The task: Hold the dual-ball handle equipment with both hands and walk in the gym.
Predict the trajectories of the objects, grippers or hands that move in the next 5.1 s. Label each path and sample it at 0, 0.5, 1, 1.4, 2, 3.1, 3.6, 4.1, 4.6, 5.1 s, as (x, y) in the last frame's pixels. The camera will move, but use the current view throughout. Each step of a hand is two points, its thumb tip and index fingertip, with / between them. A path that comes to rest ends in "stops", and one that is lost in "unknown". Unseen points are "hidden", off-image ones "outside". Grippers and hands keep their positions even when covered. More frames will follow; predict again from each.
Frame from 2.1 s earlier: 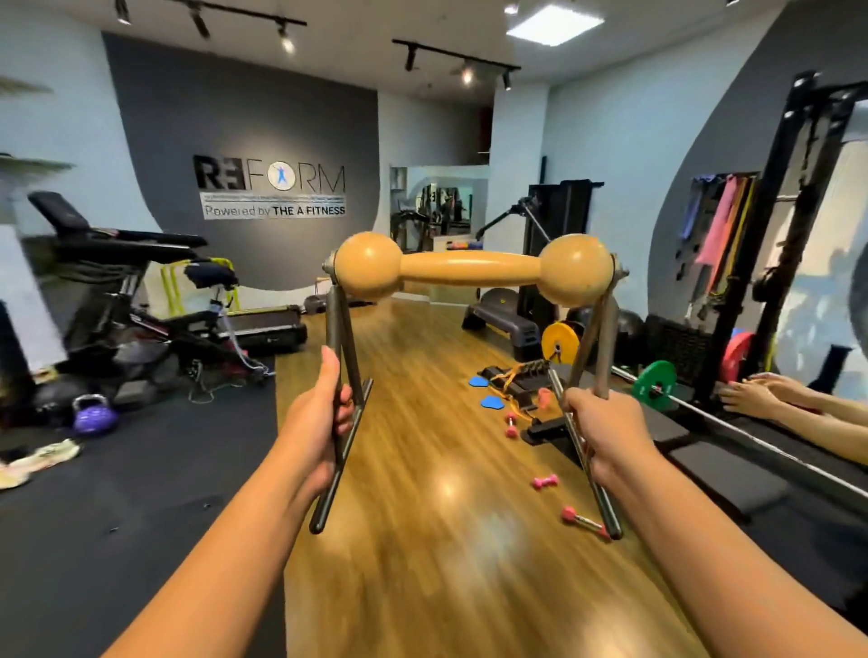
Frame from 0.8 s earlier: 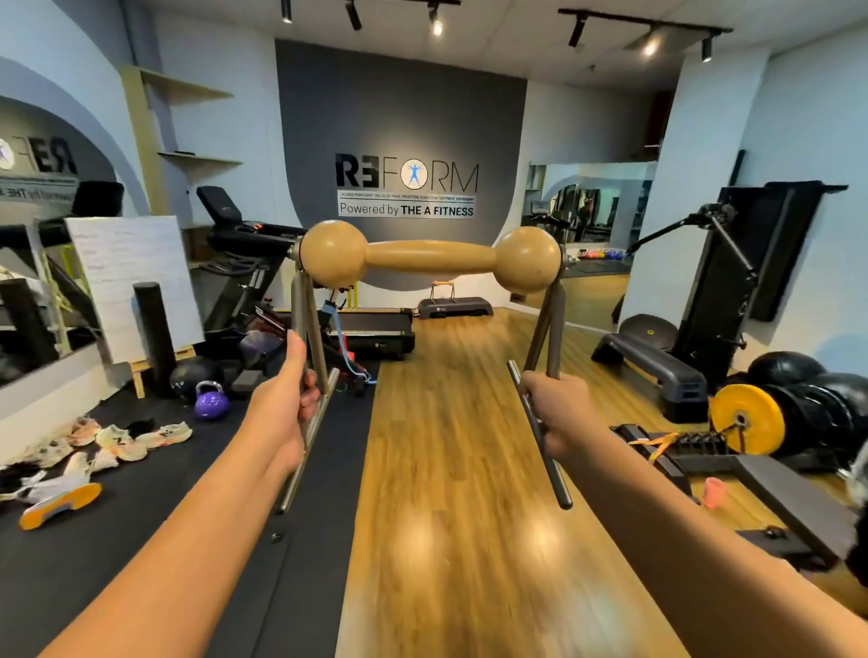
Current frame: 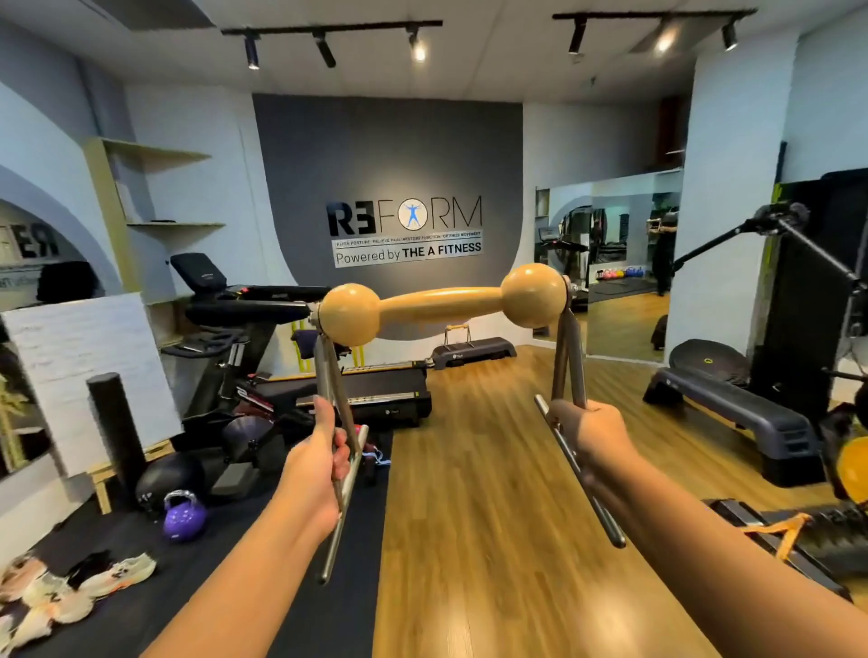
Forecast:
wooden dual-ball handle on metal legs: (441, 304) (461, 255) (453, 250) (463, 240) (469, 241) (474, 243) (474, 246) (480, 251) (487, 256) (493, 264)
left hand: (323, 398)/(339, 442) (394, 297)/(400, 328) (405, 279)/(409, 300) (427, 263)/(429, 281) (439, 257)/(442, 270) (453, 255)/(457, 263) (455, 255)/(458, 262) (466, 259)/(469, 266) (474, 263)/(476, 269) (476, 271)/(479, 273)
right hand: (548, 409)/(548, 419) (516, 314)/(519, 319) (492, 296)/(491, 295) (494, 277)/(494, 277) (494, 268)/(495, 269) (492, 260)/(493, 260) (489, 260)/(489, 261) (497, 262)/(497, 262) (502, 266)/(502, 266) (504, 271)/(505, 270)

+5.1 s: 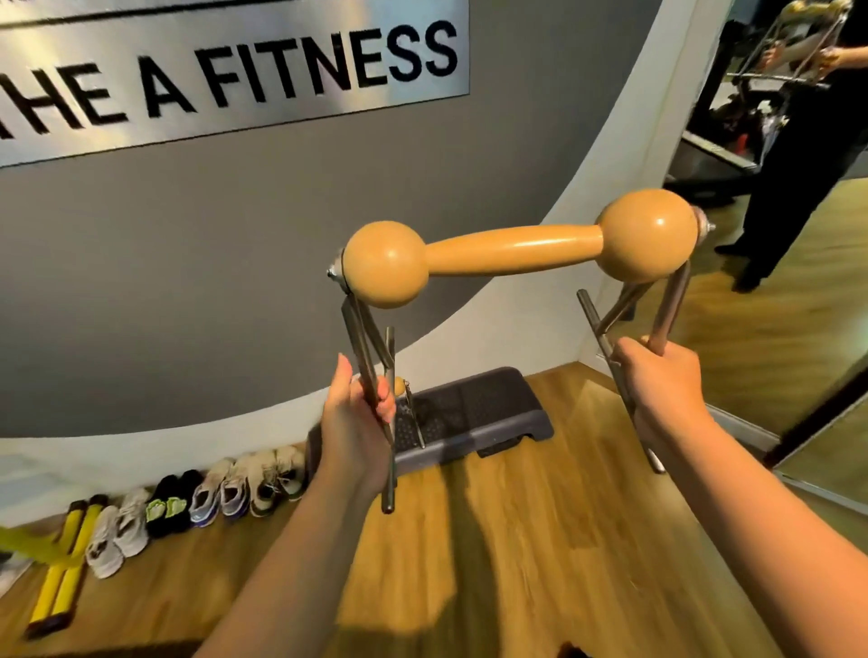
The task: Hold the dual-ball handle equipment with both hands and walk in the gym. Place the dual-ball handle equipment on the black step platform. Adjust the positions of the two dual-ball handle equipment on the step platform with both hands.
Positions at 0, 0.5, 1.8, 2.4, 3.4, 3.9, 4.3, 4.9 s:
wooden dual-ball handle on metal legs: (514, 250) (510, 250) (492, 348) (486, 364) stops
left hand: (352, 355)/(377, 380) (419, 325)/(426, 327) (446, 379)/(450, 378) (449, 395)/(454, 394) (448, 399)/(445, 400) (438, 381)/(434, 380) (399, 383)/(393, 376) (388, 402)/(381, 372)
right hand: (611, 343)/(622, 357) (562, 300)/(575, 300) (522, 372)/(522, 370) (518, 391)/(520, 390) (482, 381)/(482, 378) (481, 359)/(485, 357) (478, 374)/(472, 360) (477, 383)/(470, 354)

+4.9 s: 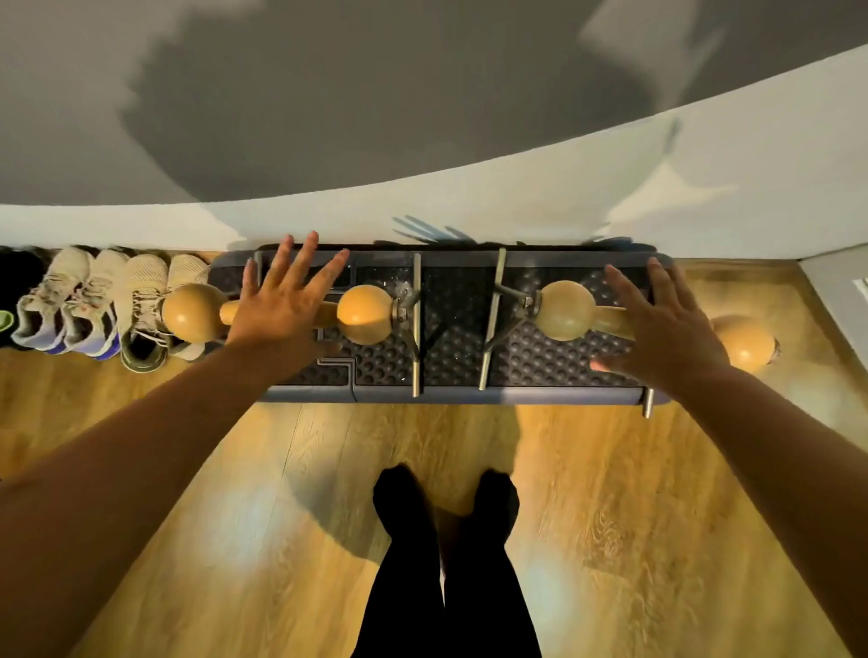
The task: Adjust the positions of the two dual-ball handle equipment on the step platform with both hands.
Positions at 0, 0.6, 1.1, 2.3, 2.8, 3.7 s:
wooden dual-ball handle on metal legs: (648, 326) (646, 327) (649, 328) (594, 320) stops
wooden dual-ball handle on metal legs: (281, 313) (275, 315) (279, 314) (327, 319) stops
left hand: (342, 342)/(338, 250) (316, 346)/(329, 295) (332, 327)/(321, 321) (382, 326)/(366, 322) (391, 322)/(375, 316) (391, 329)/(375, 312)
right hand: (592, 367)/(615, 269) (611, 343)/(604, 294) (616, 343)/(610, 324) (566, 331)/(553, 312) (576, 328)/(562, 311) (555, 335)/(557, 299)

